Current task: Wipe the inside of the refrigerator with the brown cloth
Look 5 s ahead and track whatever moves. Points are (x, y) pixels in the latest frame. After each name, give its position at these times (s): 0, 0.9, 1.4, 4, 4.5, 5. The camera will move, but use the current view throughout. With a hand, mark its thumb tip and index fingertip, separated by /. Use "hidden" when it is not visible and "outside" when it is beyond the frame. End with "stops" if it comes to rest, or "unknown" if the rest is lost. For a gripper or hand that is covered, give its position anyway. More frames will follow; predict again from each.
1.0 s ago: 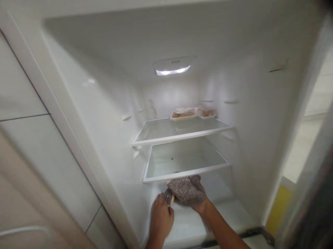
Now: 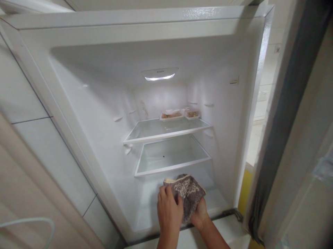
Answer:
brown patterned cloth: (188, 195) (179, 206) (185, 206) (180, 206) (178, 212) (164, 205)
left hand: (174, 196)/(173, 189) (170, 192)/(174, 184) (172, 200)/(175, 183) (158, 211)/(155, 200) (152, 217)/(155, 205) (157, 209)/(164, 198)
right hand: (189, 187)/(183, 187) (179, 189)/(174, 190) unknown

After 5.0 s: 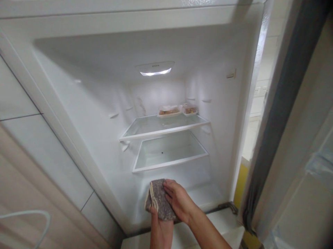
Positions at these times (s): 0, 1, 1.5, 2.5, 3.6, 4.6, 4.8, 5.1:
brown patterned cloth: (161, 199) (146, 191) hidden (162, 187) (146, 160) (143, 182) (142, 189) (144, 184)
left hand: (154, 203)/(161, 192) (150, 192)/(149, 190) unknown
right hand: (166, 184)/(165, 181) (188, 190)/(185, 181) (191, 186)/(187, 182) (189, 183)/(186, 184) (181, 191)/(178, 182) stops

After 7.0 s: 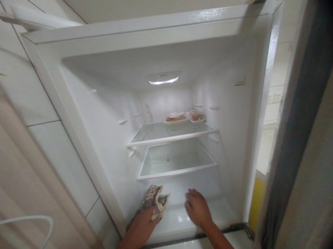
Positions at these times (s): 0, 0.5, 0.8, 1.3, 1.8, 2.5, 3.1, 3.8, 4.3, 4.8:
brown patterned cloth: hidden (155, 177) (182, 161) (174, 152) (157, 173) (196, 197) (199, 195) (208, 157) (156, 166) (190, 158)

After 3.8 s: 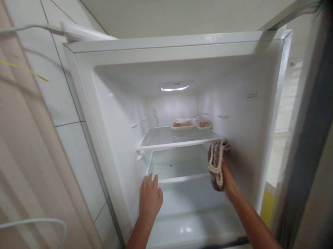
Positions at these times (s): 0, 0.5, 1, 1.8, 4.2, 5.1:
brown patterned cloth: (217, 164) (162, 171) (196, 164) (158, 163) (204, 160) (223, 159)
left hand: (156, 187)/(157, 175) (153, 192)/(152, 173) (154, 197)/(161, 179) (158, 194)/(161, 180) (157, 191)/(159, 180) (156, 189)/(159, 176)
right hand: (217, 161)/(212, 152) (150, 176)/(150, 169) (186, 163)/(186, 157) (150, 164)/(151, 157) (197, 168)/(195, 160) (222, 171)/(213, 166)

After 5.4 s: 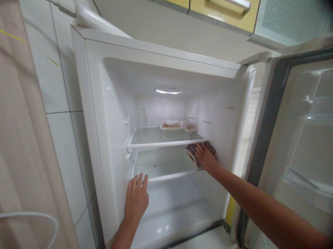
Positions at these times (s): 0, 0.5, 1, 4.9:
brown patterned cloth: (200, 153) (194, 146) (188, 140) (147, 164)

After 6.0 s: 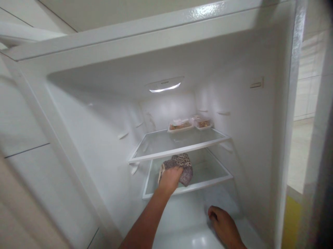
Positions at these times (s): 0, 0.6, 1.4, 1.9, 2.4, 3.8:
brown patterned cloth: (177, 169) (140, 178) (147, 149) (143, 159) (138, 174) (147, 154)
left hand: (177, 176)/(181, 173) (146, 194)/(148, 180) (155, 153)/(155, 145) unknown

